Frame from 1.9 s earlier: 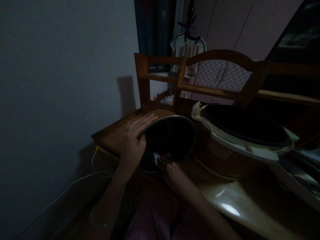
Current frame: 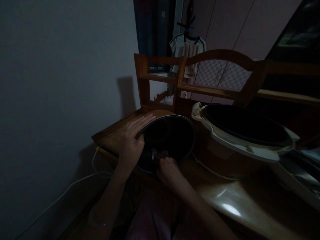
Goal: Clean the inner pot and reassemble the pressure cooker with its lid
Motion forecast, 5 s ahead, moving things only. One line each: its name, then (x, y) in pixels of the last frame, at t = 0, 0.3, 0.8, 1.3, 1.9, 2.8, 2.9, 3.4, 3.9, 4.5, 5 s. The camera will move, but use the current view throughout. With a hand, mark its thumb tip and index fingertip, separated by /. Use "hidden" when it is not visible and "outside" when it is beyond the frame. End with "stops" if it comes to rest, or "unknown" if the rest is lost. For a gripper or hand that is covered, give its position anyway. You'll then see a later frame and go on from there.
white paper wipe: (157, 155) (157, 155) (157, 156) (157, 157) (158, 158) (158, 161) (159, 163) stops
right hand: (159, 166)/(159, 168) (160, 168)/(159, 166) (161, 168)/(156, 163) (161, 168)/(157, 163) (160, 169)/(155, 161) (160, 174)/(156, 160) (159, 176)/(156, 162) (160, 178)/(157, 164) (162, 178)/(156, 166) stops

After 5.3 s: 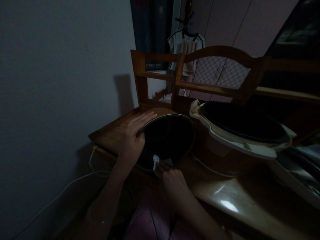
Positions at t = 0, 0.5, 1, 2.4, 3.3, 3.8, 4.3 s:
white paper wipe: (158, 163) (158, 163) (155, 152) hidden (156, 153) stops
right hand: (162, 177)/(155, 165) (162, 176)/(155, 164) (159, 164)/(154, 156) unknown

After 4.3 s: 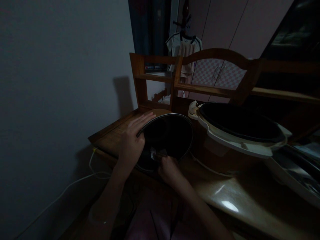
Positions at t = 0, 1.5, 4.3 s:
white paper wipe: (156, 154) (163, 159) (163, 159)

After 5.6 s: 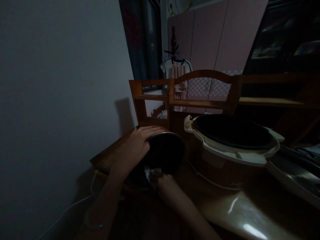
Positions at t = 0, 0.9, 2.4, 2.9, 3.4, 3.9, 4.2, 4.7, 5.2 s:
white paper wipe: (148, 174) (169, 167) (167, 169) stops

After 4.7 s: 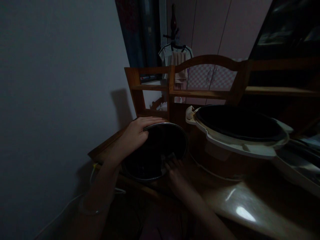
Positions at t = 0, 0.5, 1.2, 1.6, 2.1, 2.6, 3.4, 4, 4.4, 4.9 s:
black inner pot: (155, 150) (155, 150) (155, 150) (155, 149) (155, 149) (154, 149) (155, 150) (149, 149) stops
white paper wipe: (166, 161) (166, 161) (166, 161) (166, 161) (166, 161) (166, 161) (148, 171) (147, 171) (146, 172) (143, 169)
left hand: (149, 132)/(168, 122) (149, 132)/(168, 122) (148, 132)/(167, 122) (148, 132)/(167, 122) (148, 132)/(167, 122) (148, 132)/(166, 122) (149, 131)/(166, 121) (143, 127)/(151, 116) (131, 141)/(116, 124) (126, 152)/(119, 143)
right hand: (167, 175)/(163, 163) (167, 174)/(162, 163) (167, 175)/(162, 164) (168, 176)/(163, 164) (168, 175)/(162, 163) (167, 175)/(162, 163) (149, 182)/(143, 168) (153, 180)/(144, 169) (149, 179)/(143, 170) (145, 179)/(139, 168)

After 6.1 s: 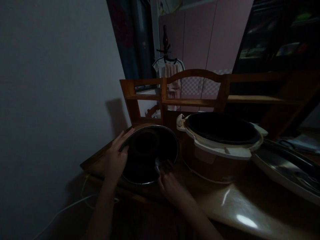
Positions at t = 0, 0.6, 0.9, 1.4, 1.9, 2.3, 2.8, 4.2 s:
white paper wipe: (162, 166) (143, 172) (143, 172) (142, 174) (135, 172) (135, 172) (136, 172) (133, 172)
right hand: (159, 176)/(156, 168) (142, 183)/(137, 173) (137, 186)/(136, 170) (136, 185)/(138, 175) (136, 186)/(130, 172) (135, 182)/(128, 170) (137, 182)/(130, 170) (134, 177)/(126, 181)

